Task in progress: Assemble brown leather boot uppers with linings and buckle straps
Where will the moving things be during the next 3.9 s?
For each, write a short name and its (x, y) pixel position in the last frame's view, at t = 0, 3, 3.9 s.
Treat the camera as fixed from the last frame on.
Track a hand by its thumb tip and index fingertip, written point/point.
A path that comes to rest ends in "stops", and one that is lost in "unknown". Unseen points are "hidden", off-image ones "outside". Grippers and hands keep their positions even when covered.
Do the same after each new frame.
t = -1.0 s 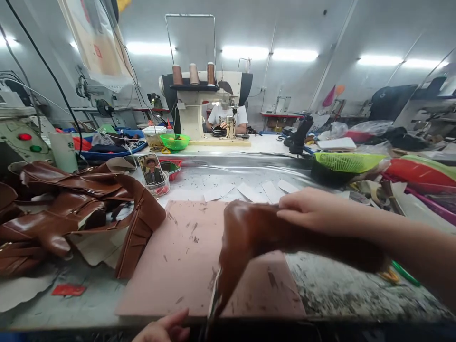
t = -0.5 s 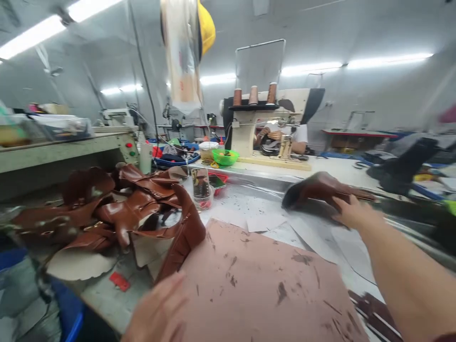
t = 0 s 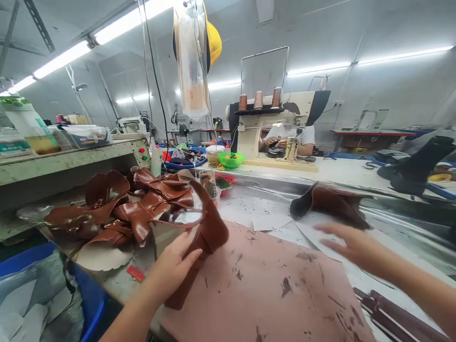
brown leather boot upper with strap: (198, 239) (258, 250) (258, 250)

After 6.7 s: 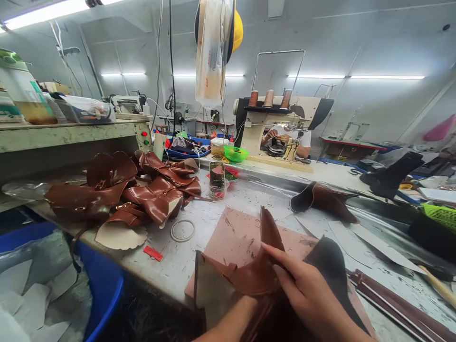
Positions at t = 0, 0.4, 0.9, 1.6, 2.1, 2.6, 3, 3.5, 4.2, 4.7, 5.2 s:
brown leather boot upper with strap: (249, 280) (265, 287) (265, 273) (297, 261) (289, 257) (293, 262) (293, 282) (295, 278) (289, 291) (284, 282) (288, 286)
black boot lining with tan edge: hidden (232, 300) (254, 314) hidden hidden hidden hidden hidden (429, 323) (418, 311) (393, 268)
right hand: (279, 266)/(265, 244) (301, 275)/(290, 249) outside outside outside outside outside outside outside outside/(420, 340) outside/(437, 306)

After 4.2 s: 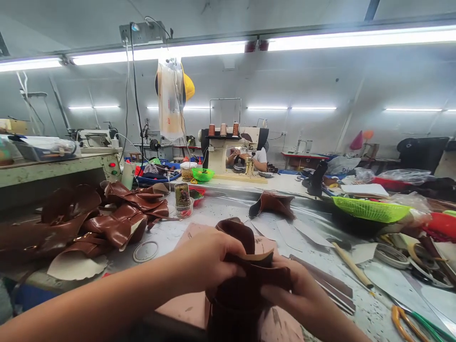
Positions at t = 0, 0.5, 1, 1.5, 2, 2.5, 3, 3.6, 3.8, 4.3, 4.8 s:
brown leather boot upper with strap: (242, 290) (241, 283) (247, 285) (251, 289) (287, 308) (279, 335) (264, 336) (259, 332) (264, 334) (261, 330) (260, 330)
black boot lining with tan edge: (255, 260) (255, 257) (248, 237) (251, 238) (261, 239) (274, 263) (281, 272) (282, 274) (288, 274) (285, 279) (280, 280)
left hand: (239, 274)/(245, 272) (237, 276)/(239, 272) (247, 271)/(250, 278) (254, 276)/(259, 281) (289, 314)/(284, 288) (269, 338)/(262, 330) (265, 321)/(257, 316) (274, 311)/(266, 302) (277, 311)/(271, 301) (277, 297)/(255, 289) (271, 303)/(263, 297)
right hand: (262, 285)/(253, 282) (260, 274)/(254, 272) (265, 284)/(271, 253) (267, 276)/(288, 275) (303, 317)/(302, 328) unknown

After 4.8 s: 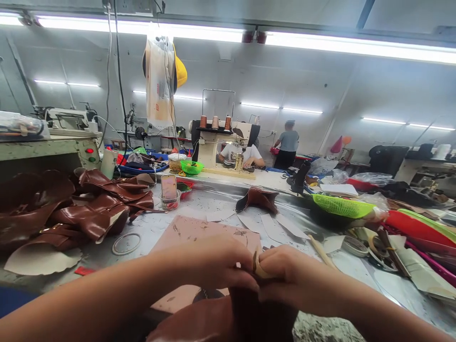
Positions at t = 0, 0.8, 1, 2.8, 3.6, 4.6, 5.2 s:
brown leather boot upper with strap: (239, 316) (237, 298) (242, 293) (271, 256) (218, 292) (216, 275) (217, 273)
black boot lining with tan edge: (260, 270) (259, 244) (259, 244) (189, 283) (265, 273) (254, 249) (253, 247)
left hand: (250, 291)/(244, 286) (247, 255)/(232, 252) (249, 252)/(231, 247) (205, 236)/(201, 234) (196, 300)/(208, 282) (179, 301)/(193, 287) (180, 280)/(194, 269)
right hand: (266, 299)/(282, 297) (261, 273)/(276, 276) (265, 270)/(274, 272) (280, 277)/(277, 269) (265, 264)/(267, 278) (228, 281)/(224, 269) unknown

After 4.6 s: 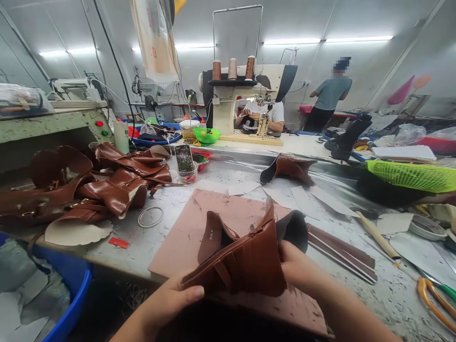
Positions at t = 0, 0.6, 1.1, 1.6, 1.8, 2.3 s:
brown leather boot upper with strap: (244, 261) (246, 260) (244, 259) (233, 260) (233, 256) (237, 254)
left hand: (204, 291)/(218, 272) (202, 268)/(217, 253) (199, 267)/(211, 251) (194, 255)/(208, 251) (195, 253)/(208, 248) (197, 253)/(206, 246)

